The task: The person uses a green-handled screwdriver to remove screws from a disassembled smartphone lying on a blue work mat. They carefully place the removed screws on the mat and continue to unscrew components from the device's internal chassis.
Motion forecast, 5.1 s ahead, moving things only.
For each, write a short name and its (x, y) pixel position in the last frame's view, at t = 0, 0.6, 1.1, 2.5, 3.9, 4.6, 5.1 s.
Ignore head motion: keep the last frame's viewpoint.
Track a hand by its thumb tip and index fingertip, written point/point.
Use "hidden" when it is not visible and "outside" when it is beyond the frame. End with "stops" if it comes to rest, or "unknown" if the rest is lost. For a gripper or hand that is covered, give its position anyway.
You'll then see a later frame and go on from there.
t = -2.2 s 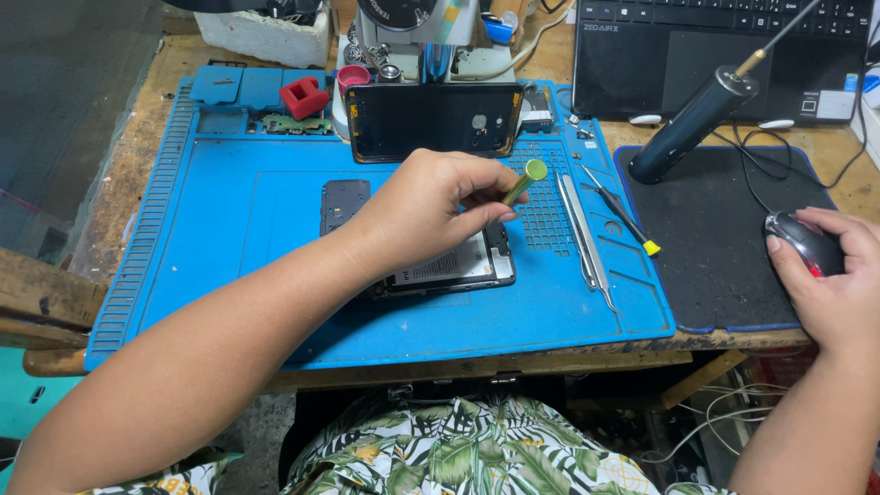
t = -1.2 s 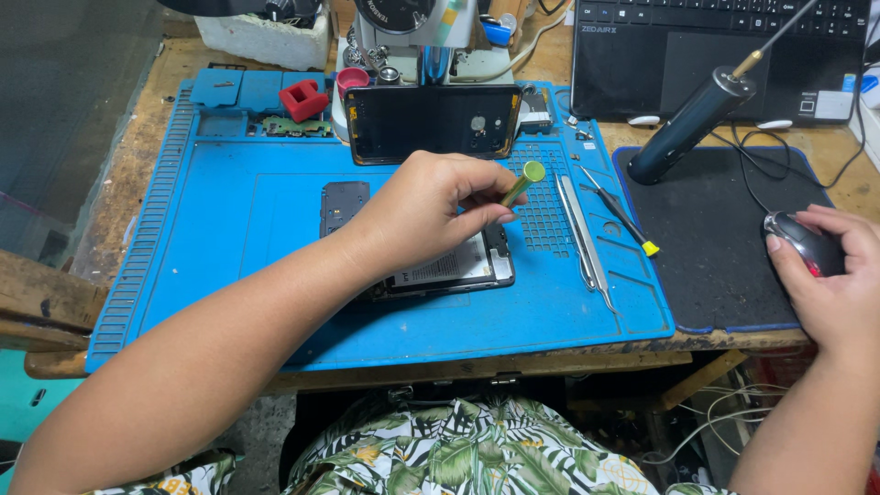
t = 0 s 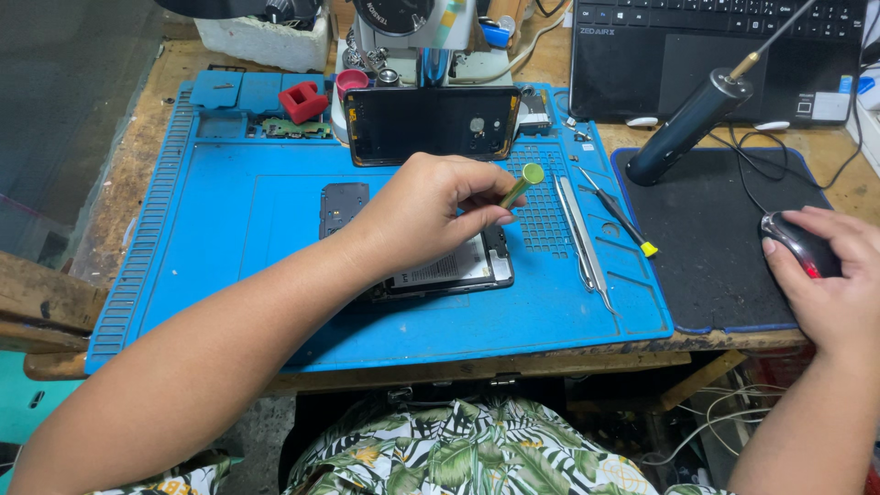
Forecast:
green-handled screwdriver: (517, 191) (516, 191) (517, 192) (513, 192) (512, 157) (538, 163) (532, 166)
left hand: (507, 220)/(513, 201) (505, 219)/(512, 199) (507, 219)/(510, 200) (505, 221)/(512, 197) (509, 197)/(502, 176) (472, 222)/(486, 208) (473, 224)/(489, 208)
right hand: (770, 249)/(798, 228) (769, 251)/(785, 227) (770, 251)/(783, 227) (835, 258)/(847, 246) (500, 176)/(514, 131) (544, 157)/(556, 115) (534, 163)/(542, 122)

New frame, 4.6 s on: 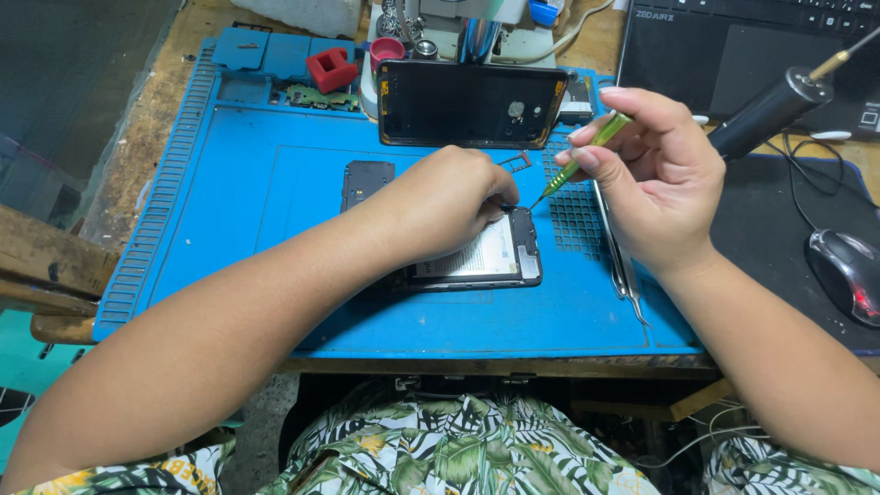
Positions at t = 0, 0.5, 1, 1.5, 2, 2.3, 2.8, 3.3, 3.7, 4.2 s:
green-handled screwdriver: (577, 161) (571, 163) (557, 165) (556, 167) (554, 175) (555, 172) (550, 175) (557, 173) (552, 168) (559, 162)
left hand: (496, 216)/(512, 203) (496, 218)/(515, 203) (497, 219)/(516, 206) (500, 221)/(516, 207) (529, 201)/(541, 168) (534, 195)/(541, 171) (540, 188)/(548, 171) (545, 194)/(555, 173) (550, 195)/(549, 183) (545, 190)/(556, 166)
right hand: (585, 154)/(605, 109) (573, 159)/(588, 116) (549, 176)/(558, 124) (545, 177)/(550, 129) (563, 166)/(560, 132) (555, 177)/(555, 129) (558, 163)/(556, 131) (558, 164)/(566, 140) (561, 178)/(560, 135) (573, 159)/(561, 118)

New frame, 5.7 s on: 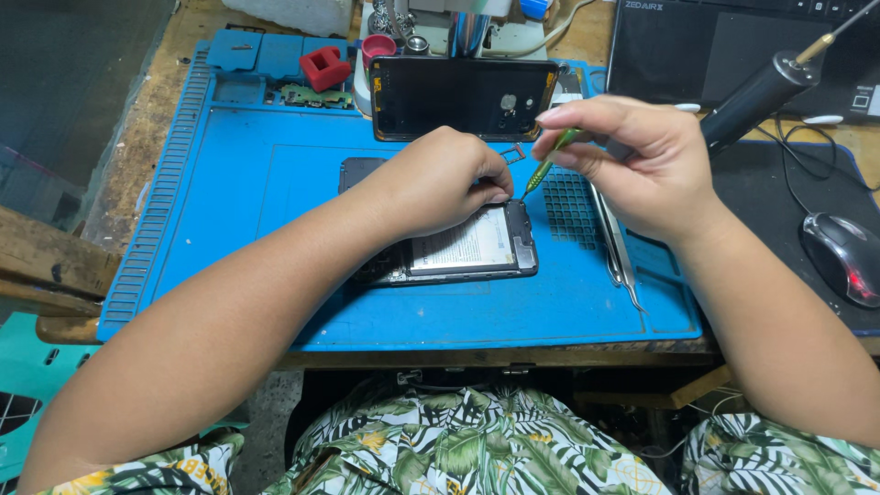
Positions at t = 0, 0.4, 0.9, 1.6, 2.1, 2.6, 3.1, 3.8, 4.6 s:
green-handled screwdriver: (549, 161) (547, 162) (546, 165) (540, 149) (559, 138) (547, 160) (555, 159) (552, 175) (542, 210)
left hand: (503, 201)/(509, 195) (502, 203)/(509, 196) (502, 206)/(509, 200) (501, 205)/(507, 199) (513, 212)/(515, 191) (441, 187)/(451, 180) (430, 186)/(431, 173) (485, 285)/(498, 188) (473, 298)/(488, 207)
right hand: (558, 162)/(550, 124) (547, 159)/(542, 122) (550, 171)/(541, 133) (520, 179)/(527, 102) (540, 158)/(568, 86) (533, 185)/(544, 112) (539, 193)/(543, 122) (547, 198)/(554, 138) (546, 225)/(555, 191)

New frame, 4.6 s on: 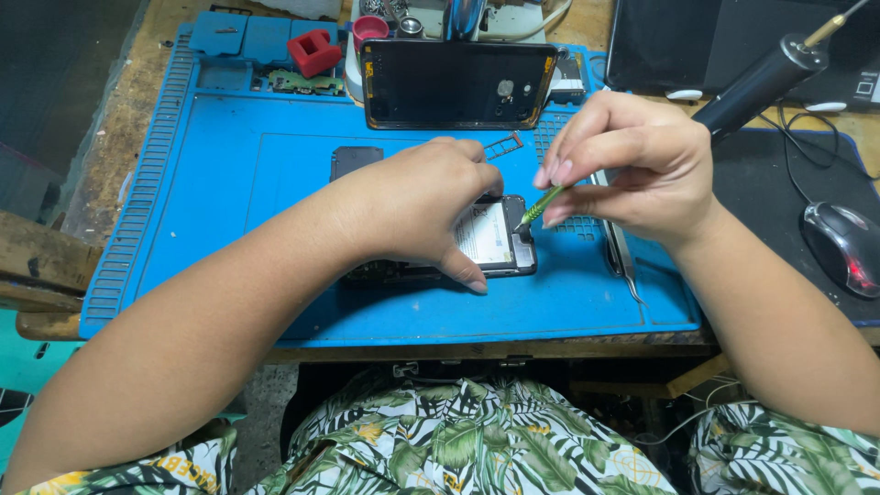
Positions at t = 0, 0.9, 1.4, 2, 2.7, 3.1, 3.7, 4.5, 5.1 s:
green-handled screwdriver: (546, 201) (536, 207) (535, 205) (535, 195) (533, 208) (529, 211) (531, 194) (538, 195) (575, 178)
left hand: (473, 291)/(489, 198) (464, 289)/(481, 199) (460, 287)/(484, 199) (463, 285)/(487, 197) (465, 286)/(485, 201) (469, 285)/(485, 198) (477, 285)/(492, 194) (508, 237)/(512, 214) (508, 226)/(507, 221)
right hand: (549, 216)/(560, 181) (549, 202)/(546, 192) (547, 200)/(538, 183) (552, 217)/(539, 176) (544, 210)/(533, 188) (545, 212)/(532, 196) (545, 207)/(527, 178) (541, 224)/(524, 179) (585, 192)/(578, 145)

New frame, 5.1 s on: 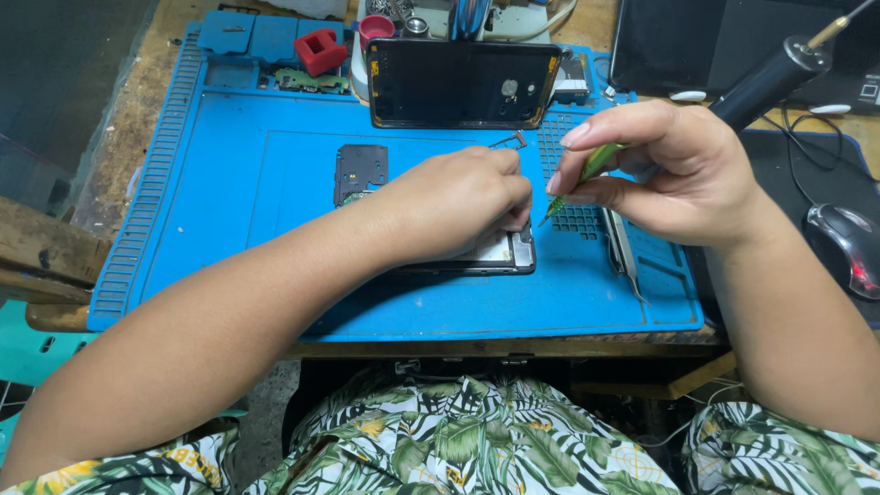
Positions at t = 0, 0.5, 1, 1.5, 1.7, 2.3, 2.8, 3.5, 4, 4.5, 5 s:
green-handled screwdriver: (577, 177) (563, 185) (553, 196) (555, 203) (558, 202) (558, 202) (552, 210) (559, 203) (555, 201) (561, 196) (563, 207)
left hand: (510, 225)/(510, 220) (441, 174)/(439, 175) (454, 188)/(453, 180) (527, 226)/(568, 131) (539, 218)/(582, 107) (548, 225)/(578, 108) (565, 239)/(587, 112) (548, 234)/(581, 130) (553, 238)/(576, 130) (550, 236)/(578, 132) (534, 235)/(583, 122)
right hand: (587, 192)/(580, 145) (566, 200)/(552, 165) (558, 210)/(546, 184) (560, 208)/(554, 181) (567, 211)/(559, 192) (563, 215)/(557, 183) (546, 235)/(550, 198) (555, 226)/(556, 184) (556, 242)/(544, 183) (573, 208)/(543, 174) (601, 211)/(565, 191)

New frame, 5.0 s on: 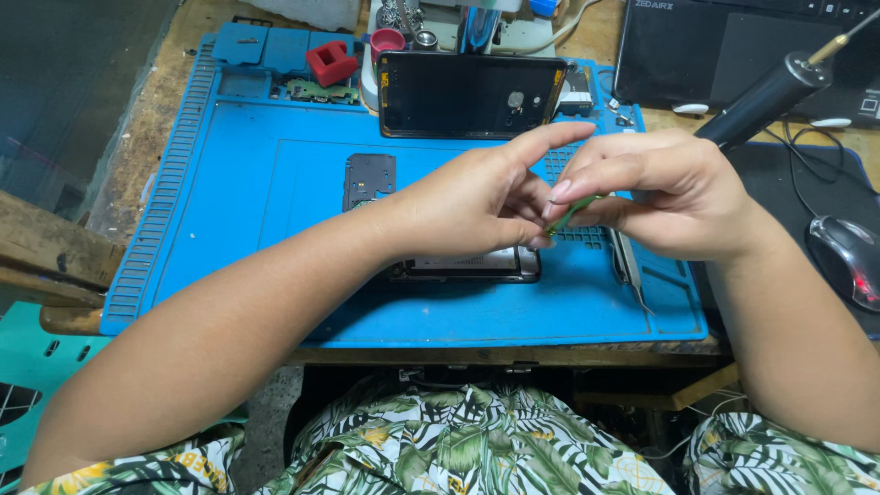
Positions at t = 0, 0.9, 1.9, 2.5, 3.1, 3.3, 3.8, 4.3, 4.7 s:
green-handled screwdriver: (568, 213) (562, 219) (596, 154) (563, 213) (550, 264) (548, 262) (539, 263) (555, 244) (553, 237)
left hand: (539, 240)/(587, 130) (537, 242)/(581, 128) (532, 226)/(529, 206) (455, 178)/(458, 167) (485, 218)/(504, 189) (458, 272)/(491, 233) (528, 282)/(581, 169) (529, 265)/(581, 162) (552, 267)/(579, 162)
right hand: (605, 217)/(570, 197) (583, 221)/(565, 207) (565, 183)/(619, 103) (558, 246)/(554, 185) (565, 284)/(566, 254) (565, 272)/(567, 255) (573, 288)/(559, 263) (572, 243)/(552, 221) (556, 255)/(557, 224)

